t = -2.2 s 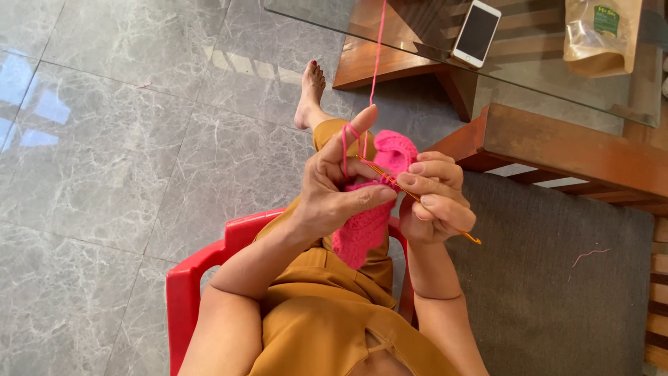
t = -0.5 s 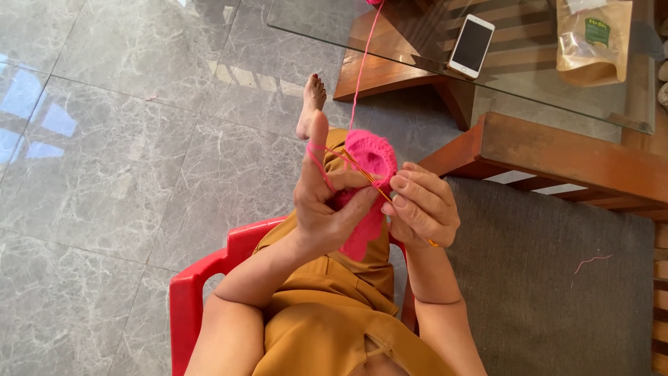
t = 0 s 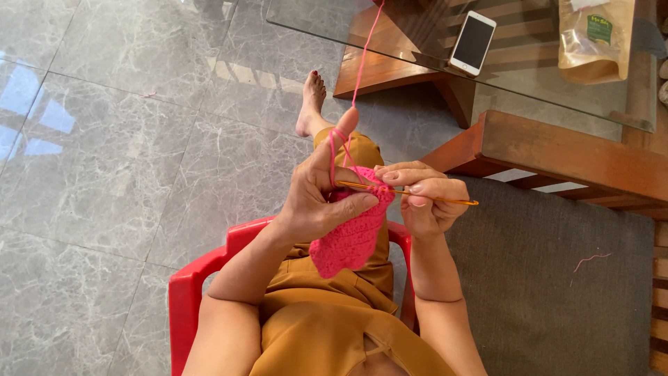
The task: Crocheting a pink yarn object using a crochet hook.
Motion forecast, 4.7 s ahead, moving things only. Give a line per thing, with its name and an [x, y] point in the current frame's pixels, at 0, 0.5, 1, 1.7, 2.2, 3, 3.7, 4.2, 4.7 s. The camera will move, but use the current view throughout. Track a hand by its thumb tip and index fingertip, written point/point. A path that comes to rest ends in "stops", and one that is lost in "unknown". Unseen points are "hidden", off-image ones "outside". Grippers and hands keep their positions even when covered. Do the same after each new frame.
pink crocheted piece with trailing yarn: [351, 228] [340, 234] [340, 220] [346, 234] [353, 223] [352, 226] [340, 228] [338, 234] [333, 245]
orange metal crochet hook: [409, 193] [441, 211] [433, 235] [443, 199] [417, 180] [402, 193] [430, 211] [444, 212] [438, 236]
left hand: [374, 203]/[344, 110] [368, 209]/[359, 125] [372, 197]/[374, 133] [372, 206]/[383, 153] [362, 197]/[352, 126] [374, 195]/[348, 117] [372, 201]/[365, 135] [369, 208]/[380, 172] [361, 206]/[383, 141]
right hand: [419, 202]/[411, 192] [451, 230]/[442, 215] [436, 256]/[432, 240] [459, 200]/[451, 194] [445, 187]/[434, 180] [408, 207]/[402, 195] [440, 229]/[434, 219] [459, 222]/[450, 214] [437, 251]/[430, 243]

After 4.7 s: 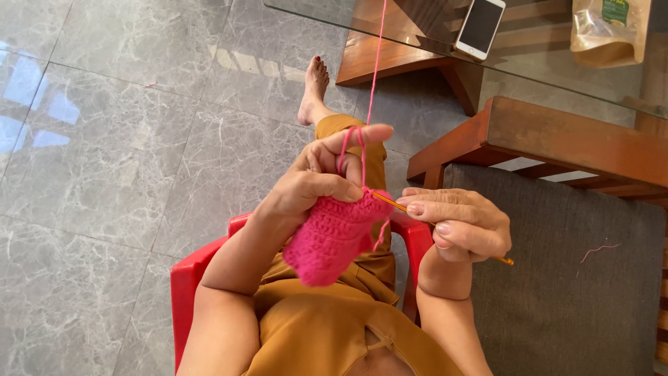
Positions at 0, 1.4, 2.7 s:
orange metal crochet hook: [440, 228] [439, 234] [440, 191]
left hand: [361, 197]/[384, 129] [354, 203]/[380, 141] [364, 212]/[386, 175]
right hand: [439, 243]/[432, 235] [441, 247]/[433, 244] [457, 190]/[447, 187]

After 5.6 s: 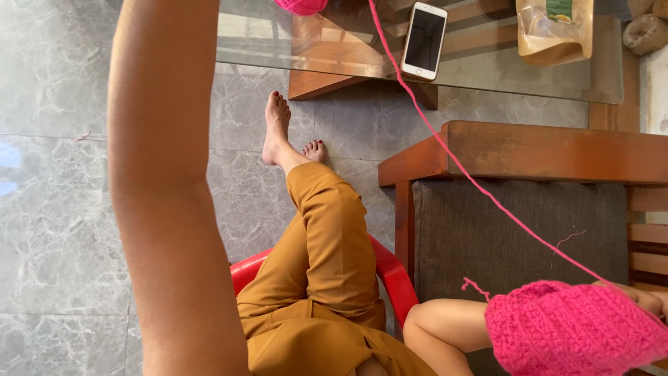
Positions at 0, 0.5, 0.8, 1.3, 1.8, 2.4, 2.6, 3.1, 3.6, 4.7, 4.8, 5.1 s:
pink crocheted piece with trailing yarn: hidden [543, 341] [501, 338] [348, 338] [335, 338] [329, 347] [352, 371] [375, 355] outside [329, 351] stops
orange metal crochet hook: hidden hidden [600, 332] [376, 282] [385, 292] [369, 290] [372, 319] [411, 290] [397, 299] [397, 275] [401, 281] [411, 318]

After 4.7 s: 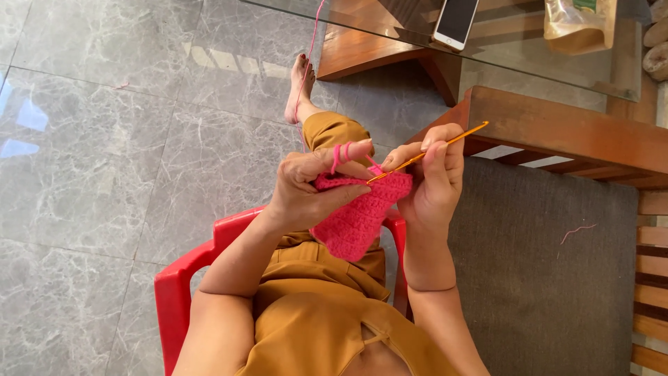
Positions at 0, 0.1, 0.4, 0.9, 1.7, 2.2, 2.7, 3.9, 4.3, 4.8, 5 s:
pink crocheted piece with trailing yarn: [357, 213] [356, 212] [362, 200] [403, 169] [367, 198] [370, 227] [365, 228] [366, 235] [360, 227] [353, 232] [352, 228]
orange metal crochet hook: [427, 153] [431, 155] [441, 168] [414, 221] [451, 208] [428, 168] [402, 189] [434, 188] [402, 200] [430, 211] [446, 217]
left hand: [374, 191]/[370, 144] [373, 191]/[371, 151] [369, 192]/[371, 161] [364, 164]/[374, 150] [360, 186]/[363, 182] [375, 179]/[339, 102] [382, 176]/[368, 141] [380, 201]/[372, 124] [386, 190]/[362, 119] [377, 205]/[374, 143] [376, 205]/[374, 154]
right hand: [447, 147]/[433, 147] [450, 150]/[437, 151] [450, 168]/[439, 170] [390, 205]/[393, 210] [457, 208]/[449, 206] [444, 160]/[434, 162] [396, 189]/[406, 186] [452, 188]/[448, 181] [386, 197]/[397, 196] [446, 228]/[441, 213] [467, 236]/[457, 220]

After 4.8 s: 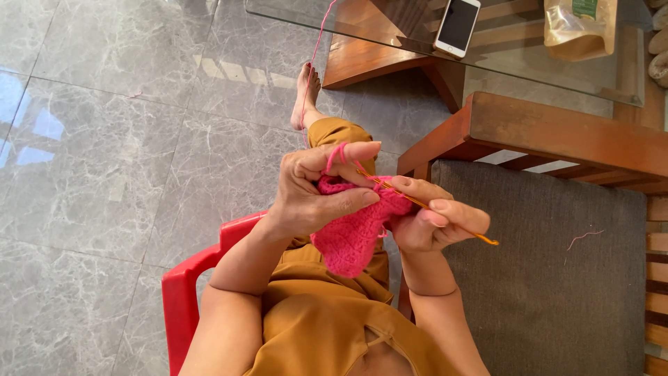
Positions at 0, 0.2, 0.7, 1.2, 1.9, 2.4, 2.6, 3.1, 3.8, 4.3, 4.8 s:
pink crocheted piece with trailing yarn: [353, 228] [352, 223] [354, 224] [354, 224] [368, 222] [354, 222] [351, 230] [349, 228] [350, 228] [358, 224] [354, 228]
orange metal crochet hook: [428, 207] [443, 212] [452, 202] [453, 198] [412, 169] [397, 203] [402, 203] [427, 195] [452, 205] [462, 203] [453, 189]
left hand: [376, 202]/[373, 142] [375, 202]/[373, 153] [369, 200]/[380, 180] [369, 203]/[376, 185] [382, 187]/[373, 131] [377, 179]/[377, 161] [379, 194]/[347, 96] [371, 191]/[335, 92] [364, 213]/[367, 132] [381, 230]/[384, 139] [376, 214]/[383, 156]
right hand: [443, 224]/[439, 210] [463, 231]/[454, 216] [473, 205]/[463, 199] [471, 193]/[466, 189] [433, 164]/[424, 166] [387, 206]/[398, 202] [400, 210]/[404, 202] [443, 201]/[443, 193] [476, 215]/[465, 203] [482, 211]/[473, 199] [475, 192]/[463, 184]

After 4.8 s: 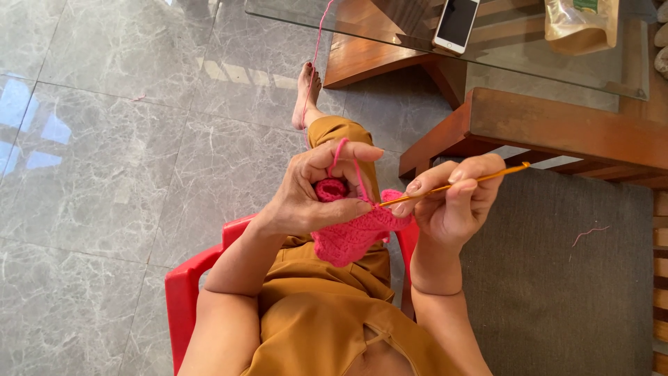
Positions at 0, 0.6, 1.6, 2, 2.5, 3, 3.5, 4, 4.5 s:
pink crocheted piece with trailing yarn: [353, 226] [351, 225] [351, 220] [350, 221] [361, 232] [360, 240] [356, 245] [363, 206] [376, 211]
orange metal crochet hook: [452, 185] [444, 174] [413, 159] [426, 155] [438, 166] [444, 179] [452, 190] [442, 171] [413, 171]
left hand: [374, 211]/[381, 153] [368, 208]/[374, 159] [368, 201]/[369, 160] [372, 204]/[383, 161] [383, 234]/[396, 167] [380, 242]/[381, 191] [379, 249]/[362, 203] [379, 214]/[366, 189] [388, 192]/[362, 116]
right hand: [474, 188]/[462, 180] [467, 171]/[457, 168] [430, 149]/[424, 153] [443, 143]/[434, 144] [460, 161]/[447, 157] [468, 179]/[452, 171] [472, 194]/[457, 186] [457, 166]/[448, 164] [433, 163]/[427, 162]

